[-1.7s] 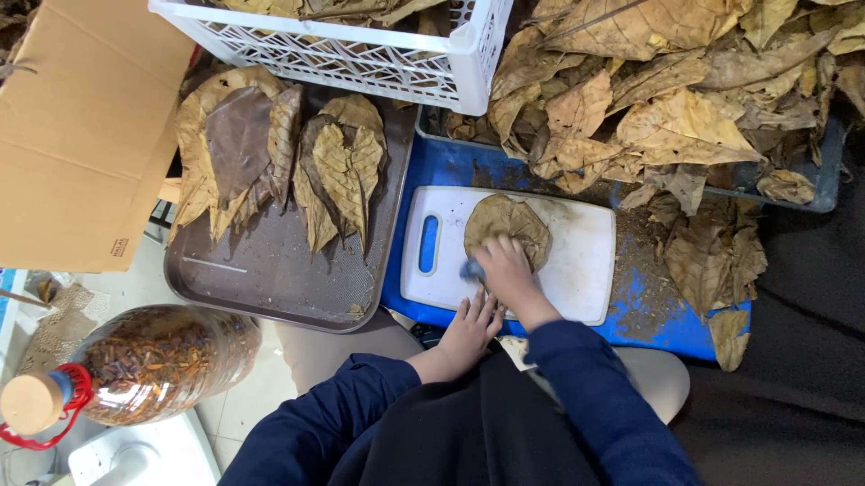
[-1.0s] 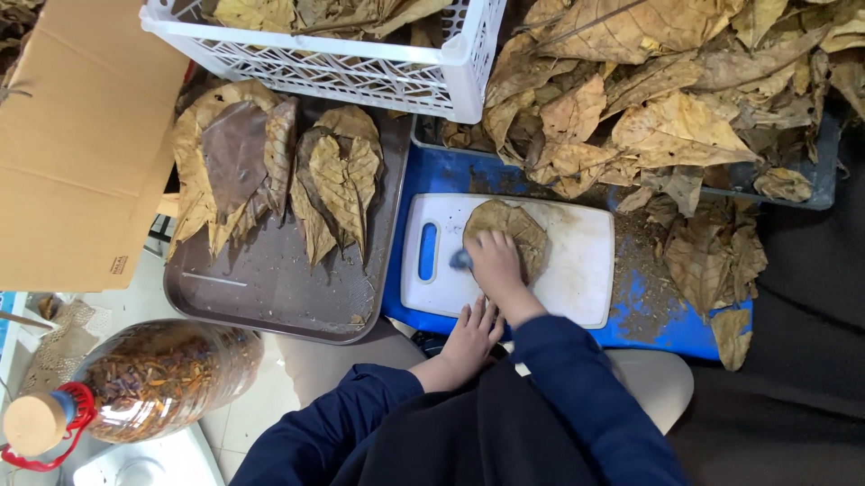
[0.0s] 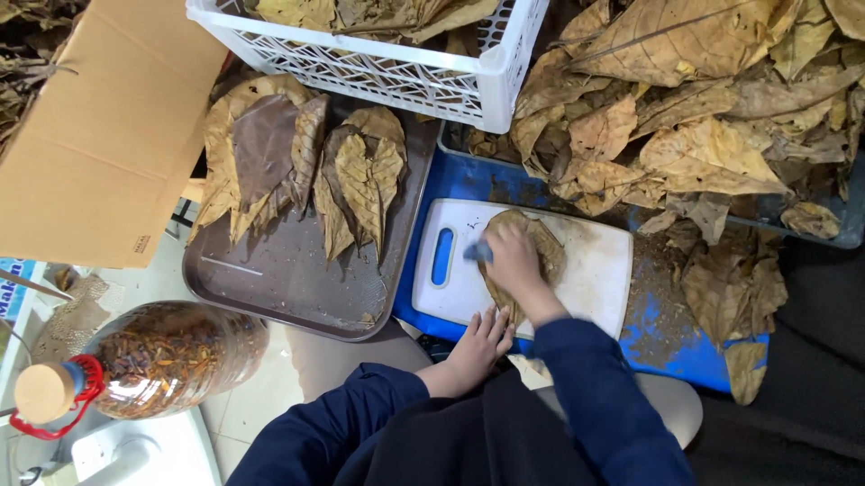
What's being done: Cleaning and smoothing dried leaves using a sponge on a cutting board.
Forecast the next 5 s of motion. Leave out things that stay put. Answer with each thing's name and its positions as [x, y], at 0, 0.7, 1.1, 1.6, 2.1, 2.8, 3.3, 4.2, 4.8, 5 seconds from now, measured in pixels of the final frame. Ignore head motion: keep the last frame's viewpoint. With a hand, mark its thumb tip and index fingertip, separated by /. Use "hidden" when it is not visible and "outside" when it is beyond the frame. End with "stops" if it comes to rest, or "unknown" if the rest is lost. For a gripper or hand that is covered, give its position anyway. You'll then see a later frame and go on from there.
blue sponge: [478, 251] [477, 261] [474, 254] [493, 297] [509, 259] [500, 286] [529, 282] [570, 303] [561, 301] [551, 301]
tan teardrop-shaped dried leaf: [524, 254] [525, 253] [526, 253] [518, 252] [512, 252] [517, 251] [519, 252] [528, 261] [287, 150] [332, 168]
left hand: [494, 368]/[512, 324] [494, 367]/[511, 325] [495, 365]/[512, 324] [496, 365]/[511, 323] [494, 360]/[508, 319] [495, 358]/[503, 317] [496, 356]/[504, 317] [502, 266]/[491, 219] [293, 191]/[290, 199] [386, 200]/[347, 168]
right hand: [489, 254]/[485, 240] [487, 265]/[482, 249] [487, 245]/[484, 240] [509, 305]/[499, 279] [518, 267]/[511, 247] [510, 295]/[503, 268] [536, 298]/[533, 269] [569, 312]/[571, 288] [562, 313]/[560, 287] [554, 310]/[552, 288]

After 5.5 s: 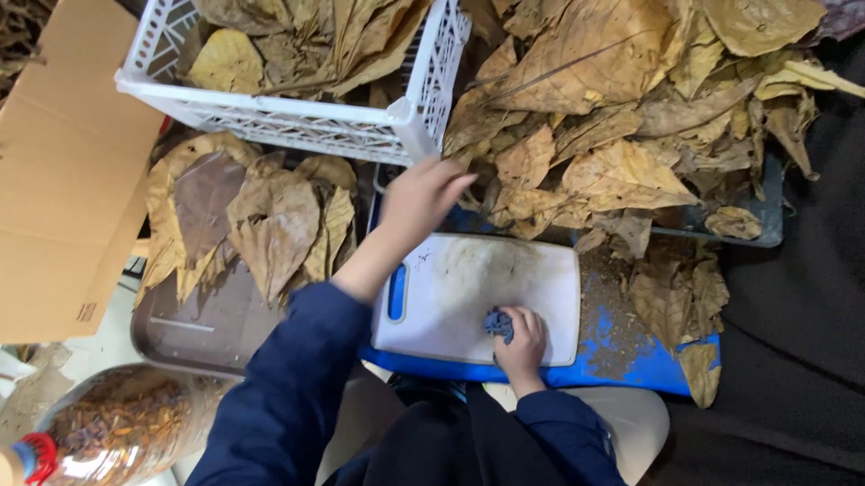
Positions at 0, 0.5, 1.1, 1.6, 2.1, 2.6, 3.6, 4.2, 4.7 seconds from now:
blue sponge: [499, 324] [501, 326] [564, 325] [531, 330] [473, 286] [454, 325] [484, 278] [479, 296] [486, 274]
large brown dried leaf: [587, 57] [608, 60] [490, 273] [463, 299] [462, 289] [468, 285] stops
left hand: [474, 179]/[462, 176] [519, 81]/[518, 71] [410, 294]/[403, 293] [421, 345]/[419, 330] [449, 394]/[448, 346] [463, 391]/[455, 345] [452, 408]/[456, 354] [450, 404]/[459, 354] [445, 409]/[456, 356]
right hand: [505, 333]/[499, 312] [504, 338]/[503, 312] [562, 328]/[569, 308] [529, 336]/[531, 315] [484, 301]/[485, 275] [470, 321]/[457, 309] [491, 293]/[490, 266] [491, 305]/[482, 285] [499, 288]/[493, 266]

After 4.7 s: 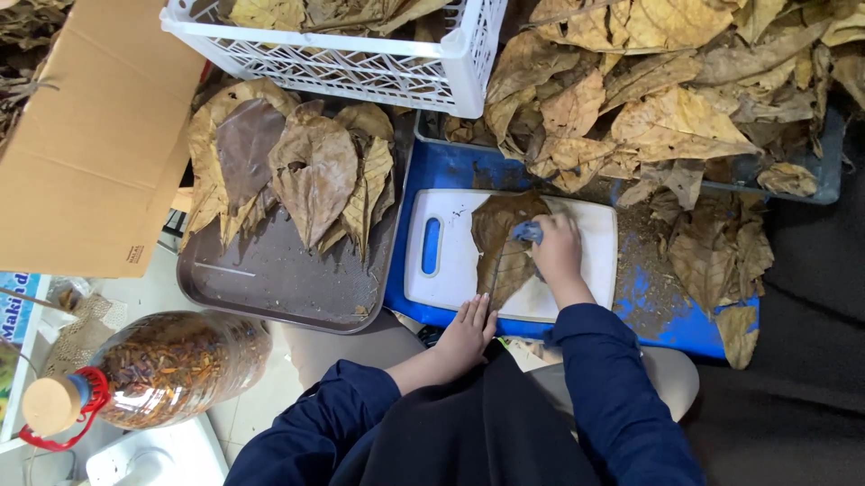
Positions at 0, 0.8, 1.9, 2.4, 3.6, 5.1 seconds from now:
blue sponge: [527, 232] [481, 248] [496, 246] [483, 262] [473, 262] [508, 227]
large brown dried leaf: [506, 240] [506, 229] [512, 218] [510, 223] [506, 217] [494, 228]
left hand: [484, 362]/[495, 312] [482, 357]/[492, 310] [480, 340]/[484, 312] [484, 341]/[490, 315] [483, 339]/[477, 332] [500, 341]/[500, 303]
right hand: [539, 246]/[535, 223] [493, 260]/[483, 234] [509, 254]/[498, 234] [503, 265]/[484, 246] [488, 255]/[472, 246] [520, 236]/[515, 218]

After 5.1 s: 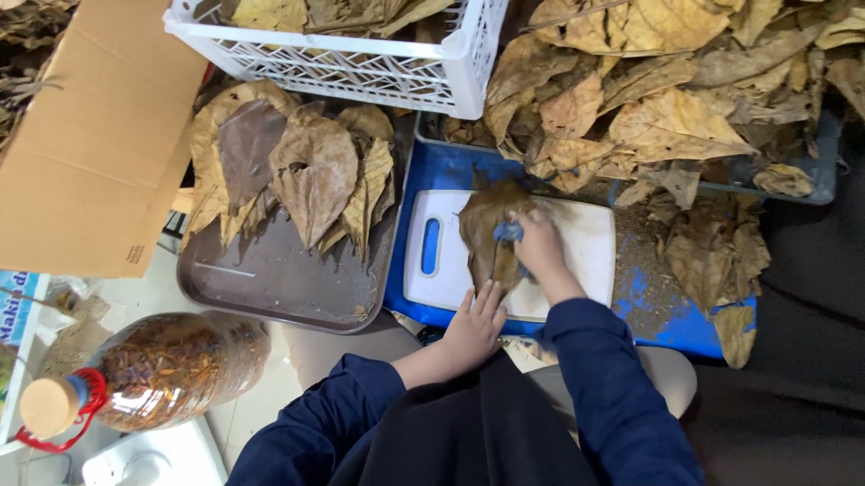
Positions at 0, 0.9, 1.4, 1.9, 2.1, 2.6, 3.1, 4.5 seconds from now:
blue sponge: [508, 231] [517, 247] [490, 283] [485, 285] [471, 264] [491, 264] [485, 228] [461, 244]
large brown dried leaf: [495, 232] [501, 252] [505, 239] [507, 234] [507, 233] [507, 229] [508, 239] [509, 236]
left hand: [499, 346]/[500, 307] [488, 347]/[495, 301] [485, 334]/[492, 300] [485, 333]/[497, 298] [492, 338]/[499, 297] [489, 333]/[498, 295] stops
right hand: [520, 241]/[515, 222] [533, 259]/[526, 231] [510, 296]/[495, 267] [494, 274]/[483, 267] [479, 251]/[471, 247] [510, 270]/[492, 249] [495, 238]/[482, 216] [473, 251]/[455, 232]

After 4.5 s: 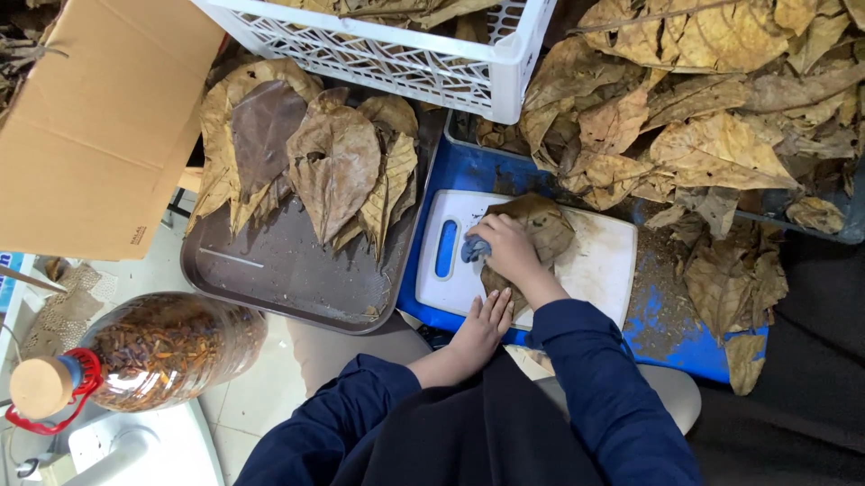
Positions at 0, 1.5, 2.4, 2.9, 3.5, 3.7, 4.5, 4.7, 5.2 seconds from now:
blue sponge: [476, 248] [512, 234] [538, 269] [653, 311] [533, 282] [517, 289] [509, 277] [524, 246] [497, 238]
large brown dried leaf: [526, 244] [521, 248] [522, 248] [548, 261] [544, 238] [532, 232] [526, 229] stops
left hand: [499, 336]/[512, 303] [498, 335]/[510, 304] [505, 328]/[508, 300] [478, 294]/[484, 286] [498, 322]/[512, 308] [491, 333]/[508, 309] [498, 339]/[506, 309] stops
right hand: [488, 257]/[471, 236] [522, 243]/[510, 220] [547, 286]/[540, 255] [649, 315]/[659, 290] [548, 289]/[530, 272] [531, 300]/[519, 274] [524, 273]/[515, 260] [536, 257]/[531, 236] [514, 237]/[506, 223]

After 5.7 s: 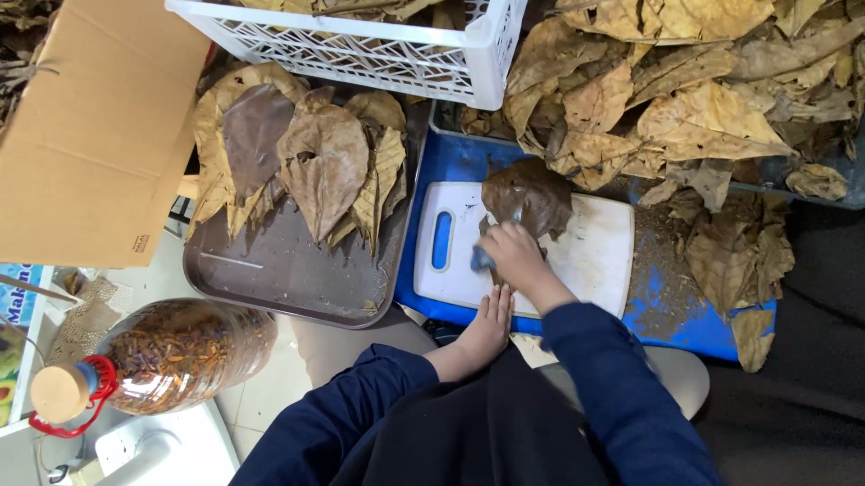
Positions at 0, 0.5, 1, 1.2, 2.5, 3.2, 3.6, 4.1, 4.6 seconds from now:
blue sponge: [481, 258] [512, 287] [517, 240] [506, 284] [559, 245] [513, 288] [532, 233] [512, 228] [503, 253]
right hand: [487, 243]/[479, 241] [530, 287]/[509, 269] [527, 249]/[524, 229] [520, 271]/[509, 264] [571, 256]/[557, 232] [524, 299]/[517, 273] [539, 246]/[537, 225] [530, 221]/[524, 214] [521, 246]/[512, 240]

